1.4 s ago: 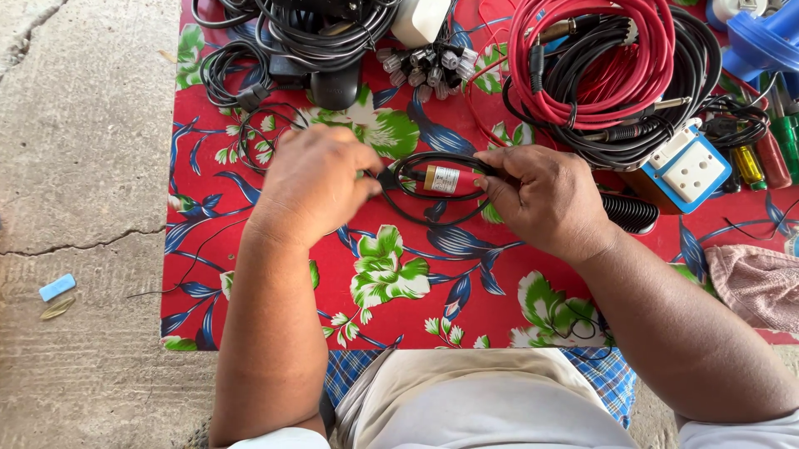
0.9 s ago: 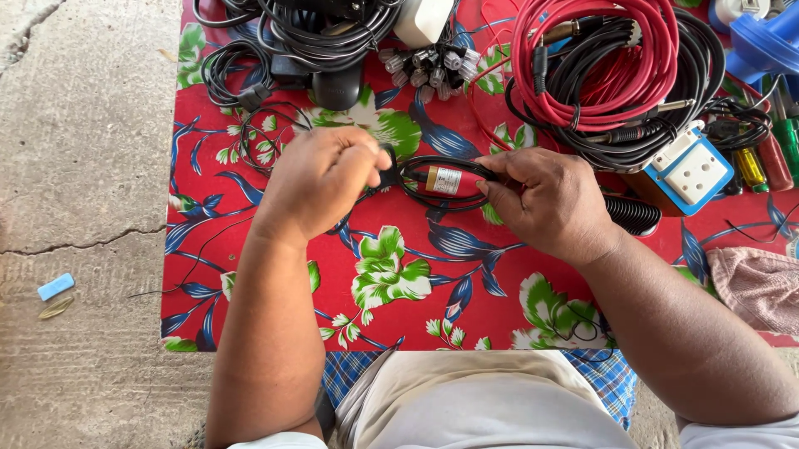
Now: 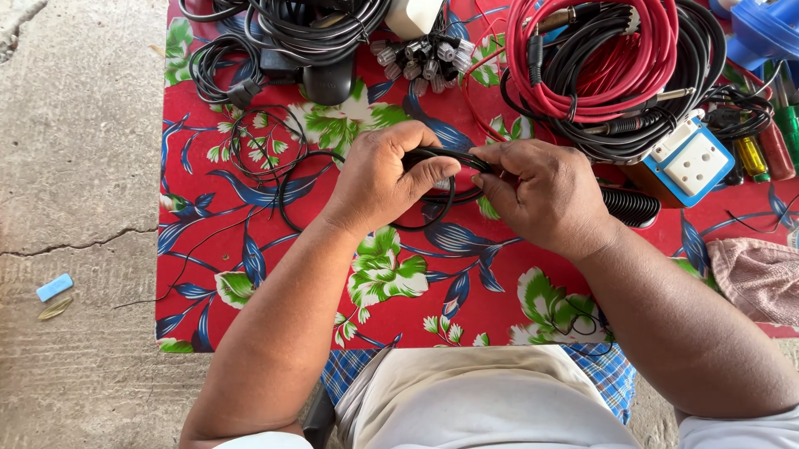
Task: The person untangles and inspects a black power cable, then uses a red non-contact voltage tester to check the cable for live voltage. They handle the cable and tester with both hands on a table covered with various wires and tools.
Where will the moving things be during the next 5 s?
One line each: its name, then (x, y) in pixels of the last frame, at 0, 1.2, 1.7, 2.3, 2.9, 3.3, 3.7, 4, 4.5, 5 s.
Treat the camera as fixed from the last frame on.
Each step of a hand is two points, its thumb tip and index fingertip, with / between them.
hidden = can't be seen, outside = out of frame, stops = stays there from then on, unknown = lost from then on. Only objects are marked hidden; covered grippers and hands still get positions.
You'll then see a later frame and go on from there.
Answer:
left hand: (462, 166)/(438, 155) (466, 151)/(436, 153) (409, 128)/(377, 131) (414, 209)/(387, 147) (359, 181)/(352, 139) (311, 106)/(297, 92) (340, 107)/(343, 101) (366, 124)/(362, 118) (355, 121)/(349, 67) (389, 99)/(375, 97)

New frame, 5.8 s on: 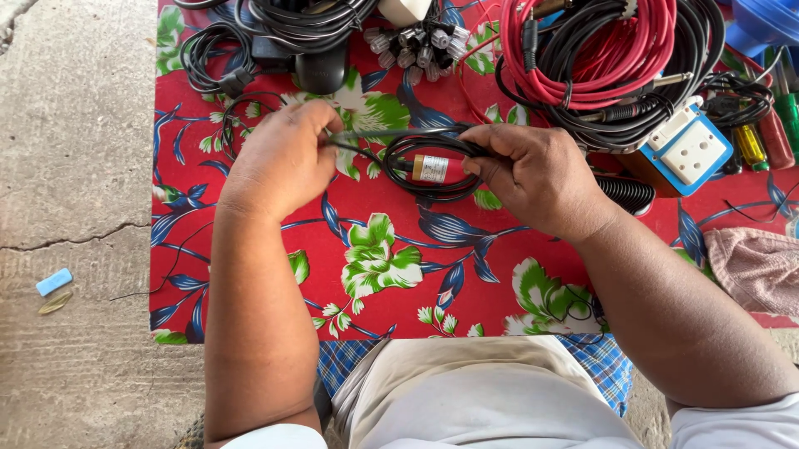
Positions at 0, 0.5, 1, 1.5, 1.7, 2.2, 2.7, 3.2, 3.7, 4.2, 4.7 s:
left hand: (343, 151)/(338, 125) (405, 143)/(394, 130) (421, 136)/(438, 120) (433, 126)/(443, 111) (438, 134)/(443, 116) (429, 124)/(436, 118) (427, 124)/(434, 118) (428, 121)/(437, 115) (401, 114)/(439, 119) (408, 115)/(436, 122) (403, 104)/(430, 120)
right hand: (471, 166)/(466, 138) (472, 168)/(478, 150) (468, 169)/(470, 142) (468, 166)/(488, 147) (469, 165)/(493, 143) (495, 145)/(498, 115) (498, 153)/(517, 141) (513, 163)/(511, 140) (491, 164)/(500, 145) (495, 160)/(501, 132) (479, 176)/(493, 130)

